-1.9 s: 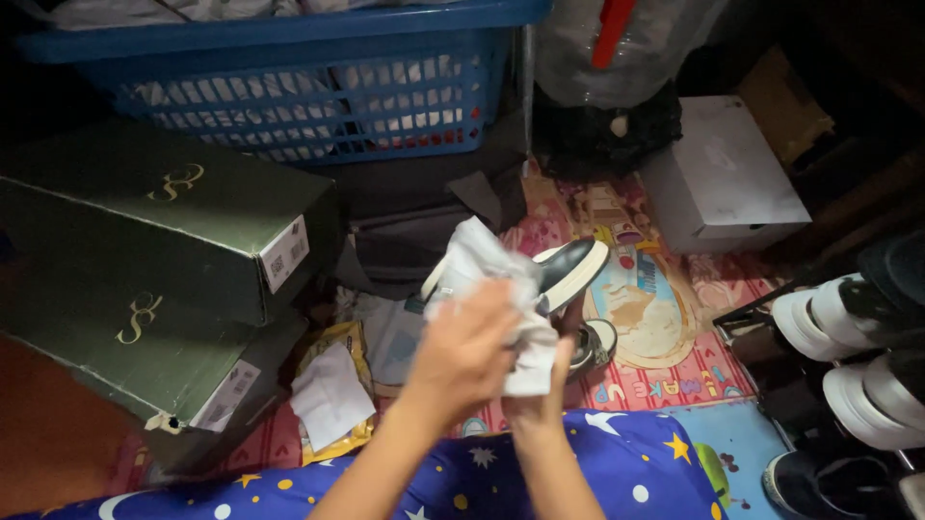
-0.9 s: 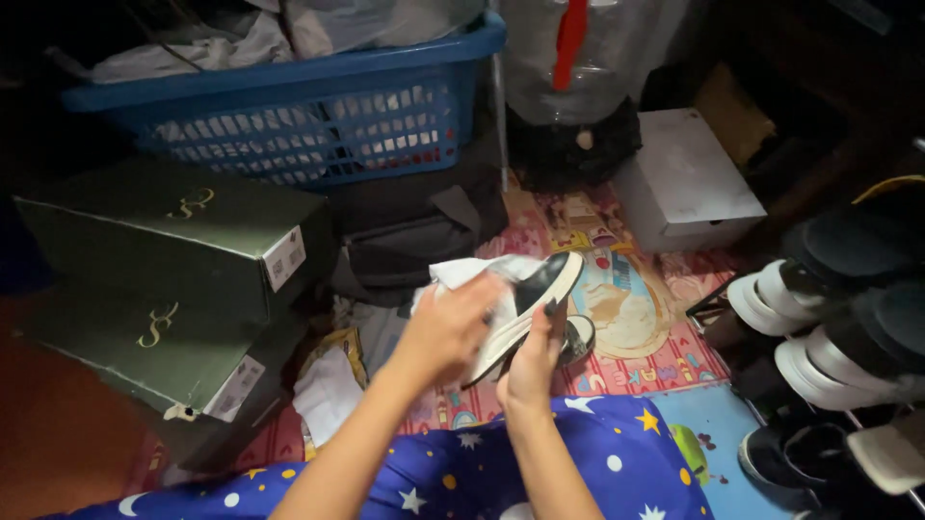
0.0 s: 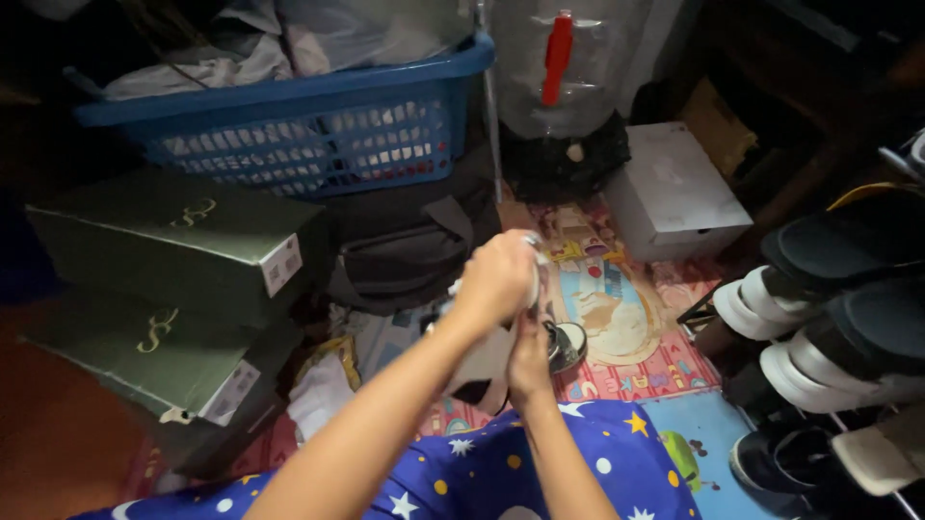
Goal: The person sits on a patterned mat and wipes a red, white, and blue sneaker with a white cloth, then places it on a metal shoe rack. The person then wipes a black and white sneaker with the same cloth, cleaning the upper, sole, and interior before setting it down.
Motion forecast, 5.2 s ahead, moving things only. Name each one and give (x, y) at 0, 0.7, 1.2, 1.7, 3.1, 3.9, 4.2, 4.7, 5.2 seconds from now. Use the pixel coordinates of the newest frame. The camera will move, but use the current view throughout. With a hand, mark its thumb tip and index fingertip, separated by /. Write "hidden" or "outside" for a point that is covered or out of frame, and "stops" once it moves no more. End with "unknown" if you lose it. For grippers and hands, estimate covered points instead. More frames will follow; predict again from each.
black and white sneaker: (484, 361) (498, 352) (486, 379) (462, 356) (499, 283) (503, 287) (485, 319) (480, 320) (478, 326)
white wiping cloth: (532, 267) (481, 267) (467, 293) (433, 276) (378, 279) (372, 270) (469, 269) (448, 267) (393, 306)
left hand: (534, 253)/(527, 242) (473, 249)/(488, 270) (455, 291)/(471, 295) (408, 270)/(429, 275) (363, 301)/(388, 275) (386, 317)/(382, 271) (468, 321)/(496, 294) (417, 288)/(435, 263) (379, 279)/(390, 268)
right hand: (531, 308)/(514, 289) (534, 311)/(478, 311) (518, 359)/(480, 351) (493, 378)/(476, 352) (520, 304)/(513, 290) (528, 326)/(527, 308) (509, 352)/(503, 323) (518, 354)/(507, 324) (512, 361)/(509, 343)

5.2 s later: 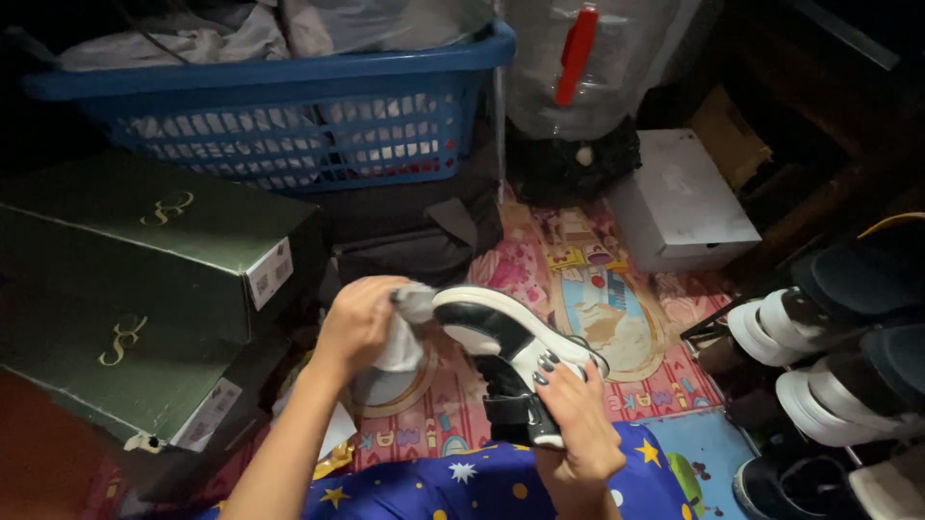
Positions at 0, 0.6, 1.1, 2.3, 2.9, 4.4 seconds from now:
black and white sneaker: (509, 358) (509, 328) (505, 363) (551, 336) (526, 439) (580, 405)
white wiping cloth: (405, 325) (477, 376) (425, 347) (441, 361) (554, 340) (401, 304)
left hand: (391, 294)/(403, 281) (490, 388)/(486, 339) (427, 328)/(434, 333) (415, 349)/(439, 344) (526, 374)/(551, 362) (339, 315)/(382, 272)
right hand: (548, 400)/(546, 380) (526, 388)/(543, 339) (567, 326)/(522, 316) (606, 349)/(568, 317) (594, 346)/(515, 324) (608, 385)/(530, 356)

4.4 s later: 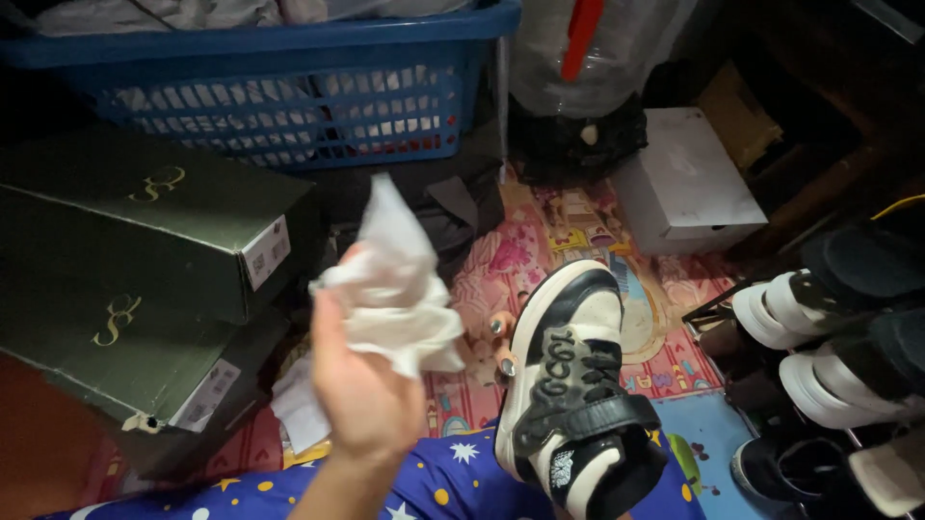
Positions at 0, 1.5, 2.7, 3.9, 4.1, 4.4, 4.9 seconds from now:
black and white sneaker: (575, 390) (580, 367) (503, 396) (563, 351) (575, 362) (568, 361) (533, 353)
white wiping cloth: (393, 289) (479, 346) (419, 296) (401, 365) (391, 390) (518, 352) (458, 388)
left hand: (329, 300)/(373, 255) (471, 408)/(483, 383) (389, 288)/(426, 253) (343, 377)/(375, 347) (349, 408)/(359, 367) (492, 448)/(494, 370) (532, 493)/(527, 381)
right hand: (604, 371)/(525, 342) (618, 356)/(533, 326) (574, 335)/(494, 316) (671, 368)/(626, 298) (670, 365)/(603, 298) (636, 347)/(556, 304) (606, 345)/(543, 311)

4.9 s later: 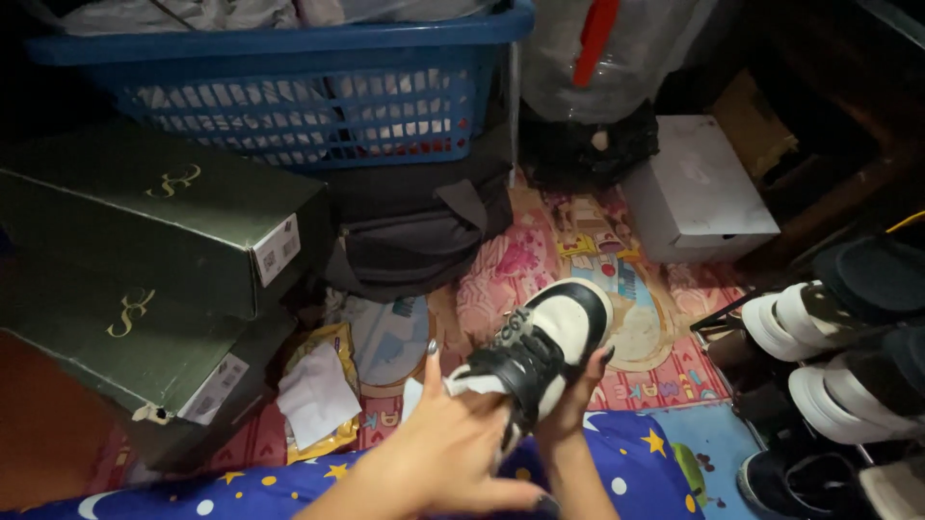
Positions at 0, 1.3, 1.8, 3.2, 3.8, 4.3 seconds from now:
black and white sneaker: (538, 354) (527, 352) (505, 341) (532, 345) (509, 330) (517, 325)
white wiping cloth: (462, 387) (466, 389) (470, 467) (470, 360) hidden hidden
left hand: (534, 495)/(532, 382) (515, 492)/(497, 408) (535, 437)/(502, 382) (470, 474)/(478, 417) (528, 443)/(526, 352) (516, 434)/(516, 401)
right hand: (612, 349)/(549, 312) (597, 333)/(540, 311) (556, 320)/(500, 312) (604, 309)/(538, 294) (561, 302)/(517, 291) (575, 283)/(545, 281)

